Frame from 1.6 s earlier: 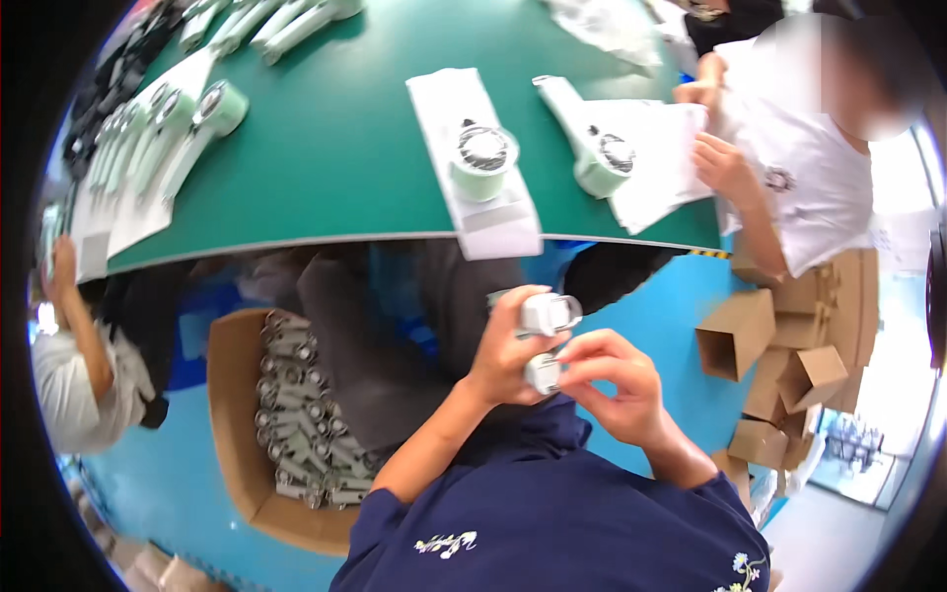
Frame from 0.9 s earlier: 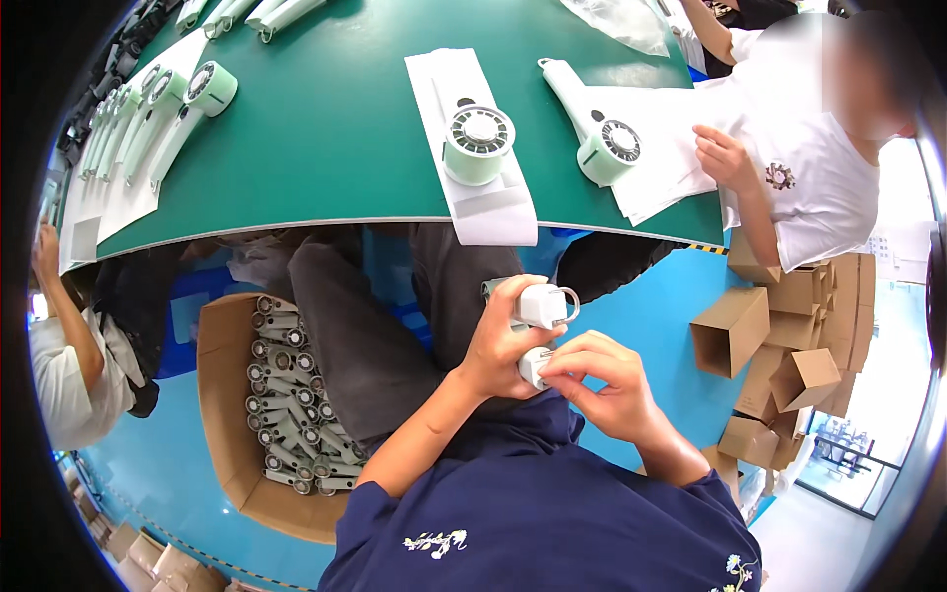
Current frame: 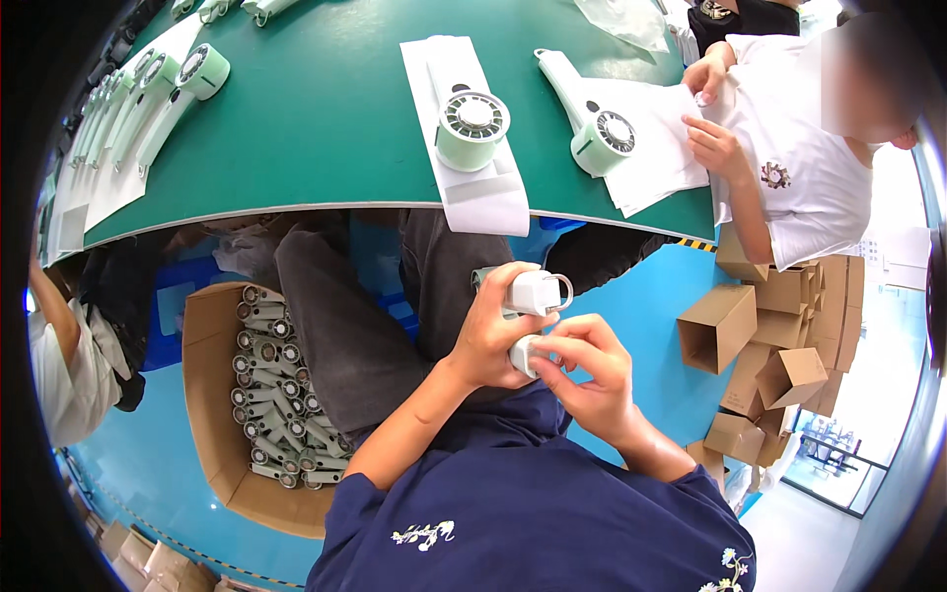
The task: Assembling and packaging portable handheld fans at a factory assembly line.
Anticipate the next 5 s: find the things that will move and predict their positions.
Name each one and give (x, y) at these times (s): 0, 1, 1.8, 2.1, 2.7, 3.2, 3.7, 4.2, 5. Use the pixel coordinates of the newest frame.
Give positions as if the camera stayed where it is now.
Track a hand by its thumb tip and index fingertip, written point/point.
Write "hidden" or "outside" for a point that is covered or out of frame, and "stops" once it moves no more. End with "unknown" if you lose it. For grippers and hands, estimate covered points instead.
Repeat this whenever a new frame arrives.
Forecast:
pair of mint handheld fans: (527, 318) (529, 316) (307, 71) outside outside outside stops
left hand: (547, 355)/(555, 318) (548, 351)/(548, 317) (340, 70)/(346, 34) outside outside (218, 353)/(218, 348) (352, 331)/(343, 339) (395, 103)/(381, 107) (431, 148)/(426, 147)
right hand: (537, 363)/(537, 345) (540, 340)/(561, 318) (479, 209)/(520, 146) (461, 213)/(526, 130) (465, 198)/(513, 159) (528, 160)/(544, 129) (628, 171)/(637, 144) (588, 238)/(621, 211) (551, 225)/(576, 209)

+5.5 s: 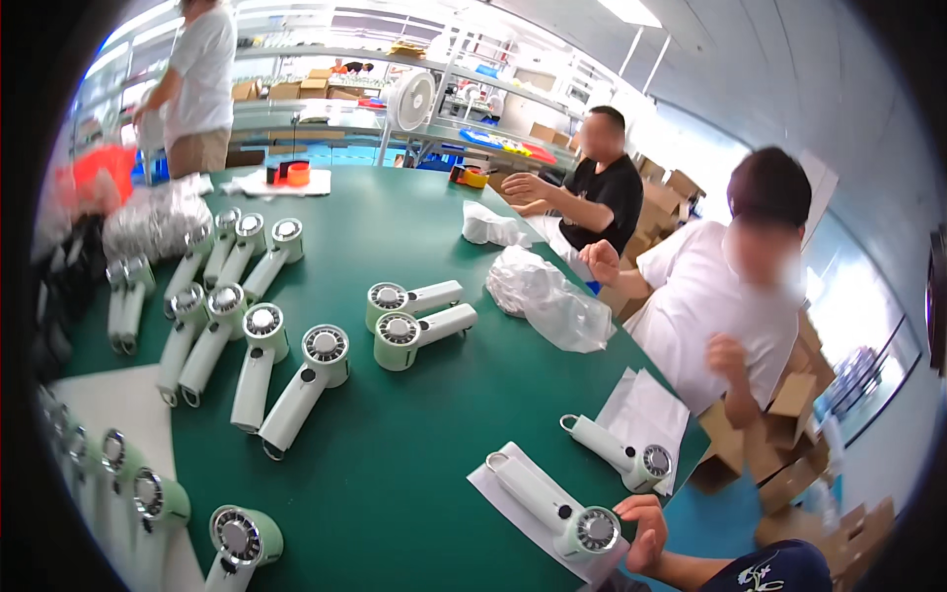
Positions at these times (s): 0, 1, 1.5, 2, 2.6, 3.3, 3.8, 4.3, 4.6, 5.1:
mint handheld fan: hidden outside outside outside outside (659, 584) outside (623, 591) outside (598, 586)
left hand: (414, 579)/(406, 573) outside outside outside outside outside outside outside/(643, 591) outside/(636, 577) outside/(631, 579)
right hand: (648, 532)/(623, 516) outside (642, 572)/outside (619, 590)/outside outside/(629, 573) (661, 591)/(671, 551) outside outside (639, 577)/(620, 562) (588, 557)/(584, 529)

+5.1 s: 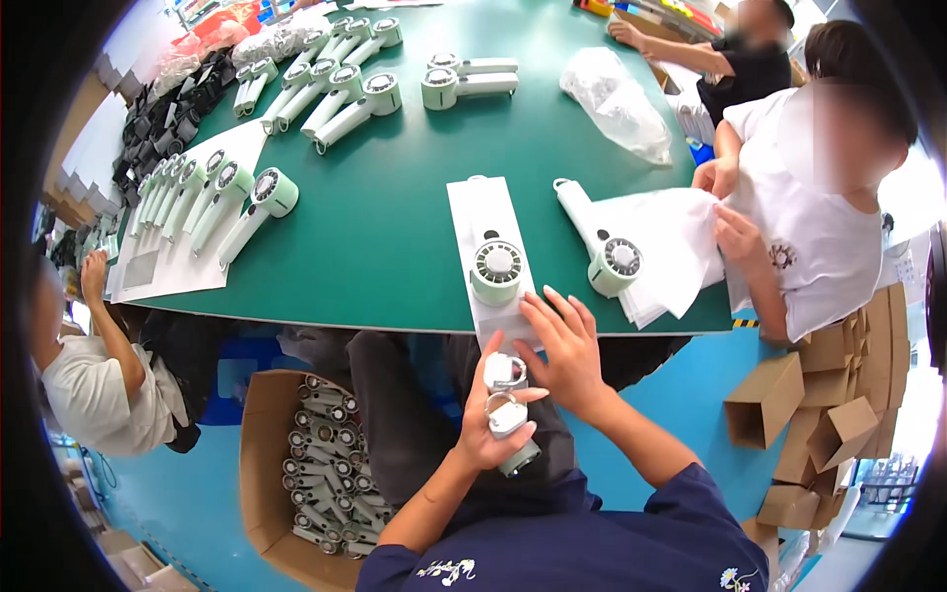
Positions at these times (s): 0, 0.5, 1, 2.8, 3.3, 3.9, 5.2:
mint handheld fan: (503, 371) (509, 367) (514, 384) (519, 381) (519, 378) (519, 406) (522, 404)
mint handheld fan: (511, 429) (509, 425) (513, 429) (518, 426) (519, 423) (541, 458) (554, 452)
left hand: (528, 424)/(538, 392) (527, 427)/(543, 391) (530, 438)/(545, 400) (534, 432)/(542, 399) (532, 431)/(542, 398) (556, 458)/(555, 427) (567, 453)/(557, 421)
right hand: (521, 341)/(528, 303) (528, 341)/(528, 313) (528, 351)/(529, 321) (529, 351)/(534, 337) (532, 353)/(534, 339) (548, 413)/(546, 408) (544, 415)/(549, 406)

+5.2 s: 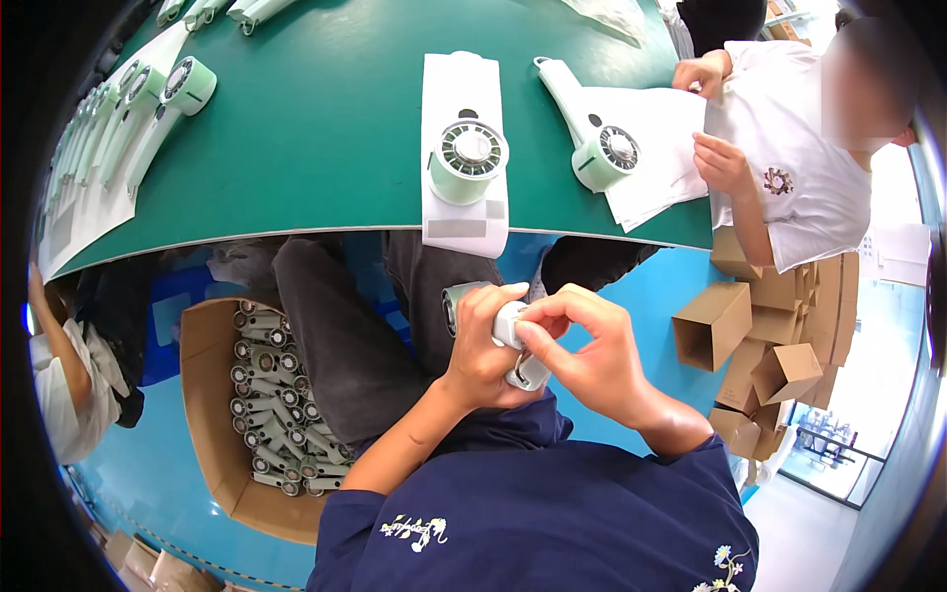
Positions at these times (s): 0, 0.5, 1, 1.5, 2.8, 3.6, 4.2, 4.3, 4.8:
mint handheld fan: (528, 373) (532, 376) (513, 378) (522, 376) (538, 376) (539, 370) (532, 374) (526, 373) (514, 354)
left hand: (542, 372)/(531, 336) (546, 375)/(535, 339) (529, 377)/(525, 352) (537, 370)/(538, 344) (563, 365)/(546, 333) (558, 355)/(545, 333) (552, 373)/(539, 341) (542, 374)/(534, 343) (540, 346)/(525, 329)
right hand: (524, 331)/(529, 320) (524, 330)/(532, 321) (545, 328)/(552, 310) (535, 317)/(529, 303) (531, 337)/(536, 341) (533, 343)/(543, 342) (539, 380)/(537, 332) (545, 370)/(543, 320) (564, 366)/(569, 352)

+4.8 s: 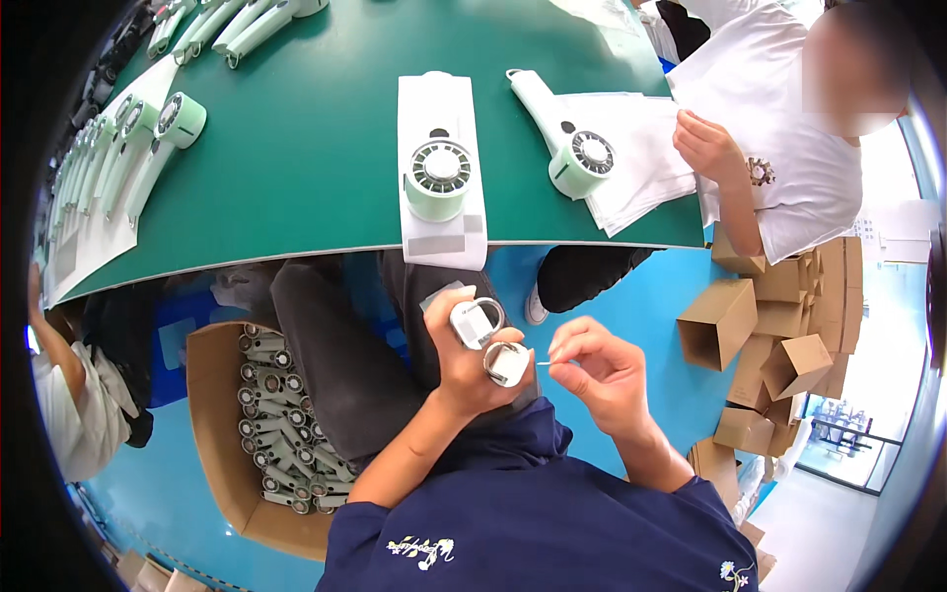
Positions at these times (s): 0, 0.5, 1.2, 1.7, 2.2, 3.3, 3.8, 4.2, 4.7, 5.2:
mint handheld fan: (466, 315) (480, 319) (480, 318) (480, 321) (478, 322) (473, 320) (404, 321) outside outside outside
mint handheld fan: (506, 364) (534, 363) (534, 362) (533, 365) (532, 367) (517, 360) (416, 426) outside outside outside
left hand: (532, 355)/(515, 339) (554, 355)/(532, 333) (549, 350)/(535, 332) (554, 353)/(537, 332) (547, 355)/(536, 334) (531, 343)/(504, 339) (366, 361)/(352, 306) (417, 12)/outside (430, 18)/outside (460, 22)/outside
right hand: (551, 373)/(556, 360) (557, 368)/(554, 356) (552, 372)/(550, 359) (551, 372)/(553, 359) (545, 374)/(549, 357) (530, 358)/(517, 335) (558, 296)/(534, 280) (502, 215)/(502, 204) (492, 216)/(492, 206) (499, 218)/(497, 212)

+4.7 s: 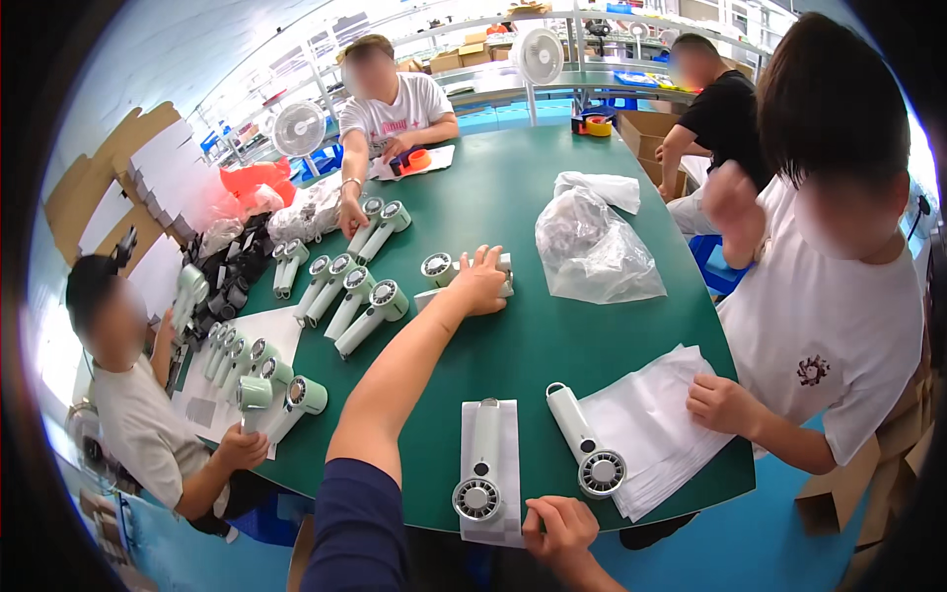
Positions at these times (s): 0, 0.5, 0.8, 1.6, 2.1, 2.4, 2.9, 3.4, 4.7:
mint handheld fan: (462, 266) (464, 277) (450, 298) hidden hidden hidden hidden hidden hidden
mint handheld fan: (459, 293) (466, 302) (455, 320) hidden hidden hidden hidden hidden hidden
left hand: (496, 306)/(496, 284) (519, 313)/(507, 278) (351, 431)/(351, 420) outside (458, 586)/outside (460, 588)/(449, 585) (477, 585)/(474, 584) outside/(371, 585) outside
right hand: (535, 508)/(533, 503) (540, 510)/(536, 507) (556, 490)/(550, 489) (642, 448)/(643, 430) (662, 414)/(666, 417) (674, 411)/(677, 412) (668, 436)/(668, 438) (480, 589)/(480, 568) (608, 570)/(599, 519)

